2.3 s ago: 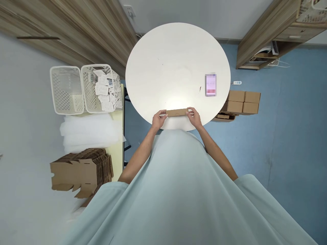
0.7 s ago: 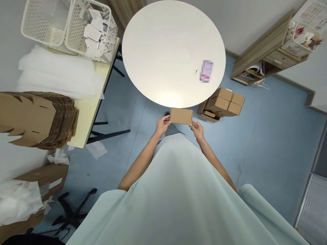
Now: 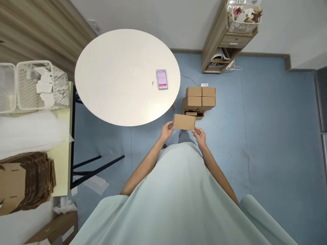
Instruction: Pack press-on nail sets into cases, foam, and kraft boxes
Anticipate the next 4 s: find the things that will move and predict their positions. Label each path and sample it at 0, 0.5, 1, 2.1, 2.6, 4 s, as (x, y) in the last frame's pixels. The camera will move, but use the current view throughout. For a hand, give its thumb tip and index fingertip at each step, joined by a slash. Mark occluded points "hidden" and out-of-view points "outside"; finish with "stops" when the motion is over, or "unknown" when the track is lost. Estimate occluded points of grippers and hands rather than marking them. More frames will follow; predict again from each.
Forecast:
small kraft box: (184, 122) (201, 105) (201, 100) stops
left hand: (176, 127)/(175, 122) (196, 108)/(196, 105) (200, 101)/(198, 98) (167, 107)/(167, 100) (106, 134)/(103, 125) (29, 106)/(32, 100)
right hand: (192, 129)/(193, 128) (213, 107)/(212, 107) (212, 101)/(212, 101) (179, 97)/(180, 98) (112, 118)/(119, 115) (35, 98)/(54, 100)

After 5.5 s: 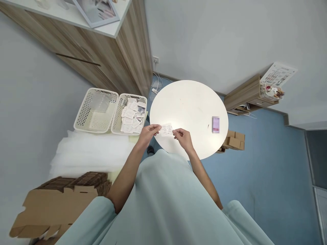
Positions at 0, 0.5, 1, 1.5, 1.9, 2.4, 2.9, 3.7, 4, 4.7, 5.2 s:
press-on nail card: (167, 130) (179, 134) (176, 135) (172, 133) (170, 134) (175, 133) (176, 133) (178, 132) (176, 131) (174, 135) (170, 134)
left hand: (162, 127)/(161, 128) (181, 129)/(184, 125) (180, 131)/(177, 125) (169, 130)/(168, 127) (166, 131)/(167, 128) (169, 136)/(170, 140) (176, 142)/(178, 135) (171, 134)/(170, 130) (171, 135)/(172, 133) (174, 135)/(170, 130) (166, 132)/(169, 132)
right hand: (172, 130)/(173, 134) (185, 135)/(183, 141) (180, 140)/(179, 142) (179, 137)/(179, 140) (175, 141)/(173, 137) (181, 131)/(180, 134) (179, 129)/(178, 129) (186, 128)/(184, 133) (171, 141)/(178, 120) (172, 141)/(172, 126) (167, 140)/(170, 126)

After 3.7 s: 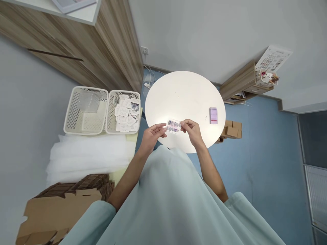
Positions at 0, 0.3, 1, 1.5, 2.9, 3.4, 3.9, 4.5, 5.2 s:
press-on nail card: (174, 126) (173, 125) (171, 129) (167, 129) (160, 133) stops
clear plastic case: hidden hidden hidden hidden hidden hidden hidden (95, 109) (156, 133)
left hand: (167, 128)/(166, 125) (168, 130)/(168, 127) (170, 130)/(166, 125) (162, 128)/(165, 126) (127, 129)/(128, 128) (101, 108)/(100, 102) (102, 97)/(105, 96) (91, 109)/(91, 107) (154, 132)/(152, 129)
right hand: (182, 121)/(181, 126) (168, 137)/(173, 114) (169, 136)/(167, 120) (164, 136)/(165, 120) (159, 135)/(155, 123) (153, 131)/(152, 117) (154, 137)/(154, 122) (148, 136)/(147, 120) (158, 140)/(156, 121)

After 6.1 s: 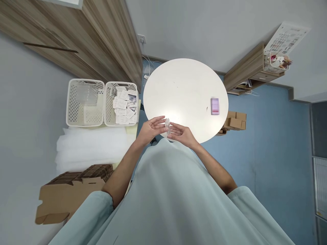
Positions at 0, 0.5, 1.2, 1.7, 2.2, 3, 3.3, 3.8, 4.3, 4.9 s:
press-on nail card: hidden hidden hidden hidden hidden (159, 124) (166, 120) (170, 121) (171, 129) (168, 134)
clear plastic case: (168, 127) (166, 128) (166, 129) (169, 123) (153, 125) (130, 135) (144, 128) (167, 122) (171, 123) (169, 128)
left hand: (170, 129)/(166, 117) (167, 131)/(164, 118) (165, 130)/(165, 117) (163, 133)/(162, 115) (149, 130)/(144, 117) (125, 141)/(120, 131) (139, 132)/(135, 122) (163, 125)/(159, 113) (167, 126)/(163, 113) (163, 131)/(162, 119)
right hand: (167, 137)/(168, 122) (166, 138)/(166, 122) (170, 137)/(167, 123) (177, 115)/(177, 119) (162, 113)/(161, 117) (161, 126)/(162, 122) (169, 120)/(170, 119) (173, 121)/(175, 118) (173, 128)/(172, 124) (174, 111)/(174, 116)

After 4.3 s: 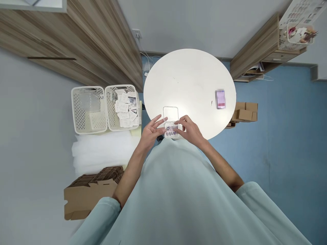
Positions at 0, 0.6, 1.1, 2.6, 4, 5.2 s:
press-on nail card: (172, 131) (170, 137) (166, 133) (168, 127) (161, 122) (163, 122)
clear plastic case: (172, 125) (170, 131) (166, 132) (168, 127) (161, 122) (163, 122)
left hand: (167, 129)/(162, 114) (163, 135)/(162, 121) (155, 128)/(158, 119) (164, 133)/(162, 129) (126, 149)/(123, 146) (137, 129)/(137, 131)
right hand: (174, 129)/(173, 125) (174, 112)/(175, 116) (171, 135)/(171, 131) (170, 134)/(175, 137) (164, 126)/(161, 116) (145, 140)/(147, 136)

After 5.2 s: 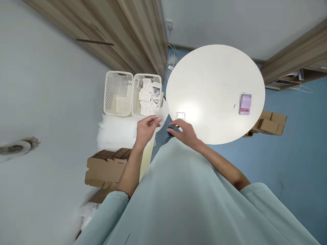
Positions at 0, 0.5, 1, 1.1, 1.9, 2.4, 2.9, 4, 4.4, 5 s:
press-on nail card: (180, 117) (180, 117) (180, 117) (180, 117) (180, 117) hidden hidden (182, 116) (194, 121) (201, 124)
clear plastic case: (180, 117) (180, 117) (180, 117) (180, 117) (180, 117) hidden hidden (182, 116) (194, 121) (201, 124)
white foam sheet: (161, 114) (207, 114) (226, 121) (228, 123) (227, 123) (217, 100) (209, 102) (203, 108) (205, 111) (207, 111)
left hand: (162, 118)/(160, 120) (215, 118)/(199, 117) (230, 120)/(214, 120) (232, 121)/(216, 121) (226, 122)/(221, 120) (211, 95)/(204, 99) (203, 112)/(197, 109) (182, 121)/(184, 112) (192, 124)/(195, 116) (197, 127)/(202, 120)
right hand: (167, 130)/(168, 127) (213, 117)/(213, 106) (231, 118)/(227, 118) (235, 118)/(230, 120) (236, 118)/(233, 120) (226, 109)/(221, 108) (219, 98)/(218, 103) (215, 118)/(216, 120) (216, 126)/(216, 126) (216, 130)/(215, 131)

